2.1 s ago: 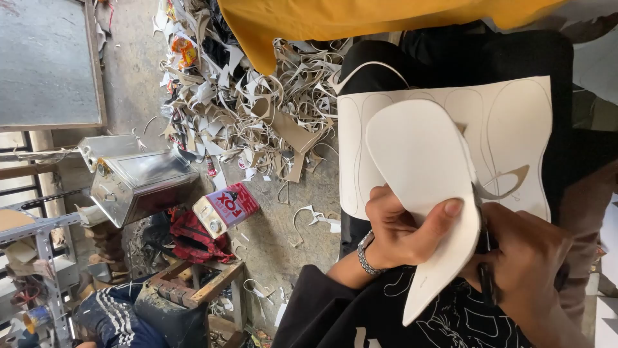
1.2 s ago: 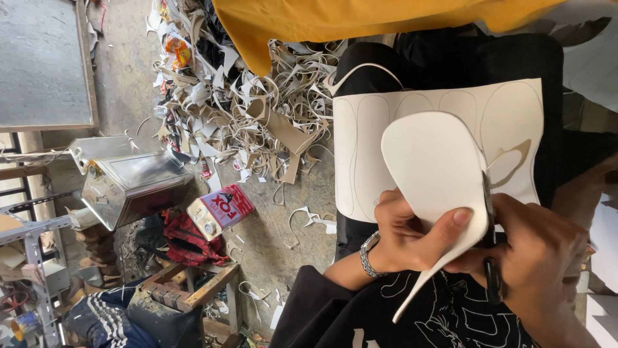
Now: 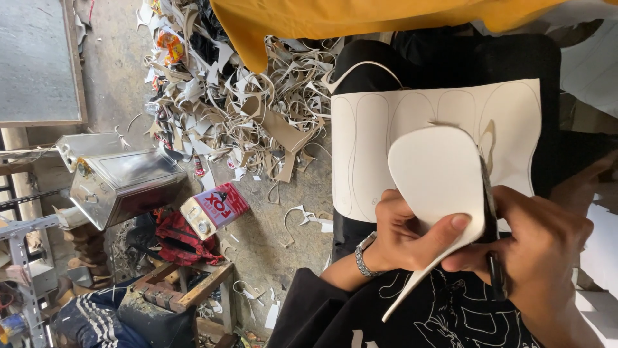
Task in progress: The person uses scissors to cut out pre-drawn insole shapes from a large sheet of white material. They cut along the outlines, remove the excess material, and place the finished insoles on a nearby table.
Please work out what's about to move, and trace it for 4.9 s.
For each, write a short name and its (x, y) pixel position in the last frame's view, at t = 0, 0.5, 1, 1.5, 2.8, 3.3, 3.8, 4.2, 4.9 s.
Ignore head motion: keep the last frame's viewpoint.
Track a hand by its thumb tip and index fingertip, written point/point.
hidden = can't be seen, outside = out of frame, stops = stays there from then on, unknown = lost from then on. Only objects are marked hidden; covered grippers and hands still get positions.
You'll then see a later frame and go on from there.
black-handled scissors: (491, 227) (493, 223) (520, 187) (574, 159) (505, 184) (543, 184) (549, 185) (549, 187) (554, 197)
white cut-out insole: (442, 198) (442, 197) (407, 128) (462, 107) outside outside hidden hidden hidden
curved offcut scrap: (488, 143) (488, 143) (488, 143) (488, 143) (488, 143) (488, 143) (496, 109) hidden hidden
left hand: (463, 216)/(432, 237) (462, 214)/(435, 233) (420, 144)/(411, 156) (480, 108)/(448, 87) outside outside (446, 175)/(467, 148) (281, 119)/(279, 109) (447, 231)/(444, 223)
right hand: (444, 269)/(485, 211) (443, 262)/(494, 229) (491, 188)/(493, 179) (551, 160)/(538, 148) (543, 169)/(597, 152) (544, 178)/(513, 162) (548, 177)/(520, 161) (553, 178)/(524, 162) (578, 179)/(542, 159)

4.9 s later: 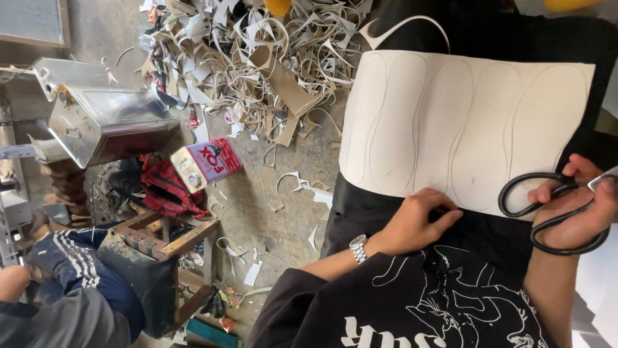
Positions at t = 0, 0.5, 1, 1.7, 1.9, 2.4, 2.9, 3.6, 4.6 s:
black-handled scissors: (575, 198) (596, 191) outside (566, 252) (565, 243) (568, 237) (566, 235) (570, 226) (595, 243)
large white sheet with insole outlines: (459, 130) (468, 123) (501, 115) (529, 112) (529, 112) (530, 112) (525, 112) (512, 113) (496, 112)
left hand: (460, 218)/(457, 209) (449, 206)/(440, 201) (507, 185)/(492, 170) (544, 185)/(554, 203) (542, 185)/(553, 204) (558, 184)/(554, 209) (557, 190)/(551, 214) (551, 192)/(541, 200) (549, 189)/(544, 216)
right hand: (608, 184)/(570, 159) outside/(579, 155) outside/(589, 221) (548, 249)/(538, 252) (546, 239)/(540, 246) (542, 231)/(546, 248) (540, 228)/(547, 241) (543, 212)/(553, 240) (573, 236)/(558, 243)

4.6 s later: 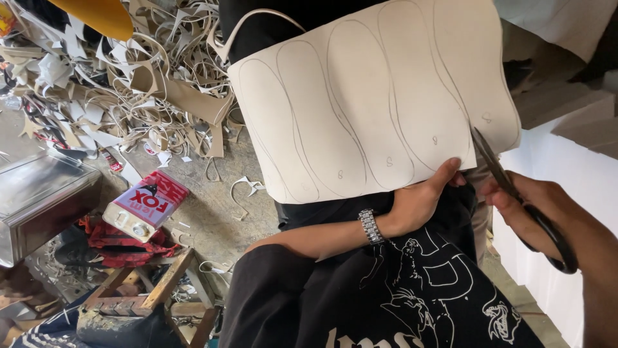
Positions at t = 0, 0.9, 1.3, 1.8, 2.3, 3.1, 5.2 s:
black-handled scissors: (512, 191) (495, 173) (492, 166) (489, 159) (491, 159) (480, 187) (488, 219)
large white sheet with insole outlines: (377, 104) (374, 111) (378, 109) (382, 110) (384, 116) (375, 113) (462, 301)
left hand: (456, 159)/(460, 185) (456, 171)/(460, 197) (458, 173)/(460, 200) (457, 180)/(458, 208) (460, 189)/(457, 215) (408, 186)/(422, 164) outside
right hand: (492, 192)/(483, 198) (470, 180)/(486, 183) (467, 170)/(478, 169) (460, 160)/(477, 159) (460, 161)/(474, 152) (465, 187)/(449, 166) (474, 213)/(453, 215)

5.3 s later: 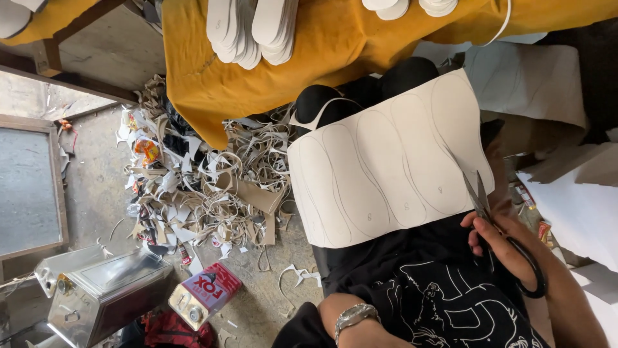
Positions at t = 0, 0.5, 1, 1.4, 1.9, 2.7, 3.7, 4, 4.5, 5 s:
black-handled scissors: (491, 223) (493, 214) (489, 193) (490, 192) (476, 184) (471, 197) (486, 197) (479, 180) (482, 194) (475, 189)
large white sheet with insole outlines: (390, 162) (378, 155) (371, 144) (366, 142) (374, 141) (371, 131) (374, 126) (379, 125) (382, 169) (379, 163)
left hand: outside (410, 214)/(423, 186) (415, 206)/(432, 183) (411, 203)/(425, 180) (414, 208)/(434, 187) (393, 203)/(406, 176) (412, 209)/(426, 180) (423, 220)/(440, 183) (437, 126)/(415, 127) (434, 118)/(402, 116)
right hand: (476, 218)/(463, 230) (478, 213)/(477, 231) (473, 192)/(497, 216) (485, 194)/(497, 224) (461, 180)/(483, 203) (446, 192)/(461, 200) (465, 189)/(464, 197) (462, 171)/(469, 195) (461, 183)/(469, 200) (454, 181)/(469, 200)

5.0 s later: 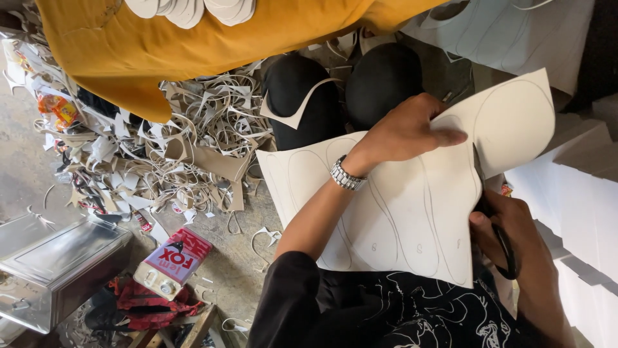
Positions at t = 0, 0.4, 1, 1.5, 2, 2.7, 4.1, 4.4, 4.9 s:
black-handled scissors: (491, 217) (489, 215) (486, 196) (487, 202) (486, 198) (488, 183) (486, 161) outside (483, 213)
large white sheet with insole outlines: (391, 205) (386, 206) (384, 202) (384, 203) (388, 215) (382, 216) (284, 264) stops
white piece with one insole outline: hidden hidden hidden hidden hidden hidden (532, 98) (560, 162) (401, 215)
left hand: (464, 137)/(423, 130) (464, 140)/(417, 126) (469, 143)/(419, 125) (471, 143)/(419, 127) (471, 146)/(419, 130) (475, 150)/(421, 130) (546, 63)/(515, 61) (585, 141)/(601, 145) (420, 235)/(409, 218)
right hand: (471, 212)/(478, 222) (468, 215)/(468, 205) (463, 202)/(470, 177) (463, 208)/(469, 192) (455, 205)/(471, 201) (457, 196)/(472, 181) (447, 178)/(478, 168) (563, 208)/(562, 190) (440, 220)/(460, 221)

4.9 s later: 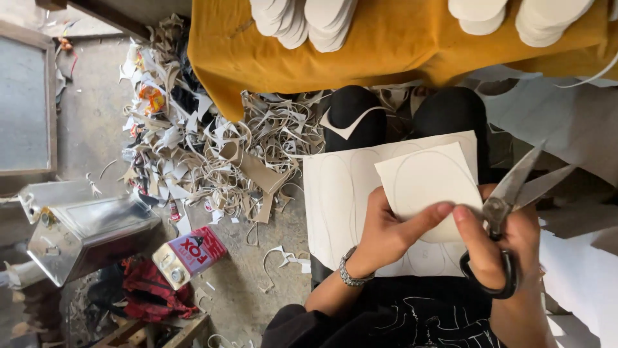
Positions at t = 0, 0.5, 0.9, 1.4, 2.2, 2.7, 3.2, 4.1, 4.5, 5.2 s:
black-handled scissors: (499, 213) (469, 239) (468, 247) (465, 247) (468, 254) (472, 249) (476, 247) (480, 248) (483, 247) (499, 243)
white piece with one insole outline: (430, 189) (388, 189) (399, 194) (398, 196) (410, 211) (412, 217) (414, 222) (402, 224) (395, 232) (408, 219)
left hand: (444, 205)/(436, 193) (402, 196)/(399, 195) (410, 199)/(400, 209) (416, 198)/(398, 215) (426, 212)/(417, 222) (428, 221)/(407, 233) (427, 228)/(392, 241) (410, 231)/(361, 229) (411, 235)/(360, 224) (369, 225)/(385, 214)
right hand: (461, 213)/(478, 220) (440, 244)/(446, 221) (436, 262)/(450, 245) (431, 253)/(455, 249) (433, 267)/(468, 254) (431, 262)/(466, 252) (436, 263)/(470, 249) (437, 270)/(487, 254) (440, 274)/(488, 248) (452, 261)/(498, 241)

